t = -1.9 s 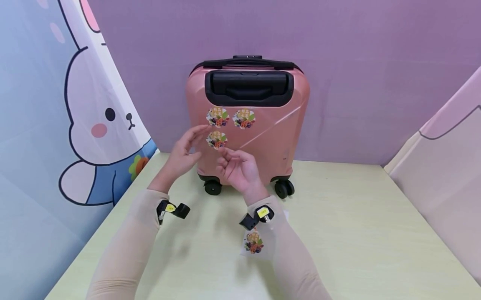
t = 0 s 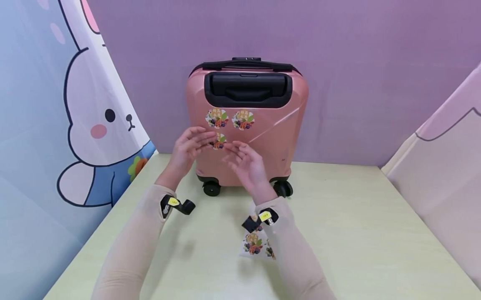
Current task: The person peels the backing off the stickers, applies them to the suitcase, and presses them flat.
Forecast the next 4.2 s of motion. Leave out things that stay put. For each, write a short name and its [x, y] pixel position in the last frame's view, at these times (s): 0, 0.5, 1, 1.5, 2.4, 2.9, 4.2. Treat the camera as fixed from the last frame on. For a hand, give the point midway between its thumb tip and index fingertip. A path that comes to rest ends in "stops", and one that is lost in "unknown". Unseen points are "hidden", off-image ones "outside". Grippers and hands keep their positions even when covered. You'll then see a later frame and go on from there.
left hand: [200, 133] [198, 134] [199, 143] [201, 153] [221, 181] [238, 200] [249, 213]
right hand: [236, 145] [225, 143] [222, 151] [224, 163] [243, 185] [258, 197] [282, 223]

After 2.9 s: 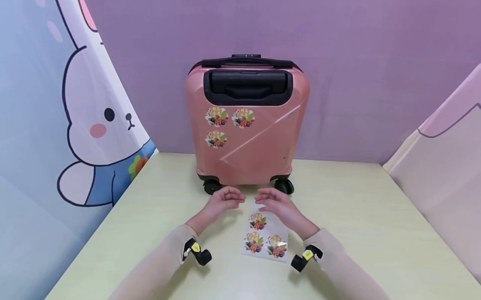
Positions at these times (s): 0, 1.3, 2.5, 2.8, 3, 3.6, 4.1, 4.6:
left hand: [238, 199] [250, 212] [260, 214] [257, 213] [255, 213] stops
right hand: [259, 196] [283, 222] [286, 211] [286, 212] [286, 212] [285, 210] [284, 207] [283, 213]

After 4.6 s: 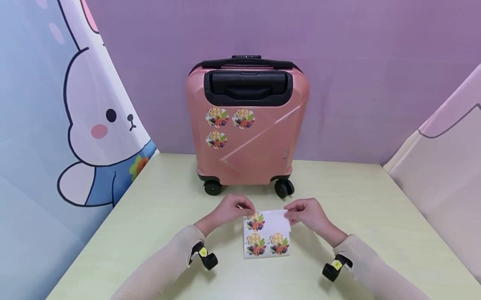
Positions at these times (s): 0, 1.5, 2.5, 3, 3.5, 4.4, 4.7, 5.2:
round fruit sticker: [255, 222] [255, 220] [252, 216] [251, 210] [250, 203] [253, 197] [252, 193] [251, 179]
left hand: [253, 212] [248, 214] [246, 208] [244, 202] [245, 194] [249, 187] [246, 183] [244, 171]
right hand: [284, 213] [285, 214] [290, 212] [287, 205] [275, 202] [260, 200] [259, 196] [258, 183]

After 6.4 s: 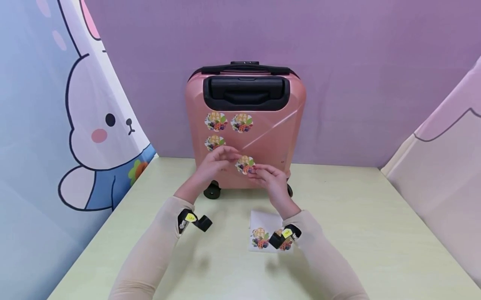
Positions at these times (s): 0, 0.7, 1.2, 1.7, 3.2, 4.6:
round fruit sticker: [245, 165] [242, 154] [242, 148] stops
left hand: [233, 158] [230, 152] [229, 149] [230, 148] [229, 148] [218, 143]
right hand: [253, 168] [250, 160] [249, 154] [248, 154] [247, 157] [245, 156]

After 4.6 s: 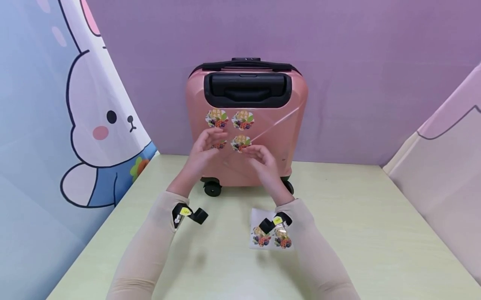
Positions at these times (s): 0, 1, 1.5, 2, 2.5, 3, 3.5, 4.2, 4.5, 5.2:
left hand: [219, 140] [233, 150] [233, 143] [230, 145] [229, 154] [232, 161] [238, 175] [246, 199] [249, 207] [263, 218]
right hand: [246, 154] [252, 144] [252, 142] [250, 143] [249, 152] [255, 161] [263, 176] [277, 198] [287, 209] [291, 229]

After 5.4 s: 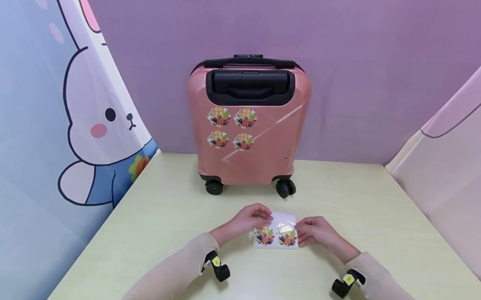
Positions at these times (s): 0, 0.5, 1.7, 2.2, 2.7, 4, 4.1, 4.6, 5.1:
white sticker backing sheet: [276, 229] [274, 229] [264, 218] [260, 222] [259, 220] [259, 213] [259, 213] [260, 212] [262, 209]
left hand: [268, 219] [271, 218] [269, 210] [267, 209] [267, 208] [264, 207] stops
right hand: [293, 230] [292, 229] [279, 212] [278, 210] [277, 211] [273, 208] stops

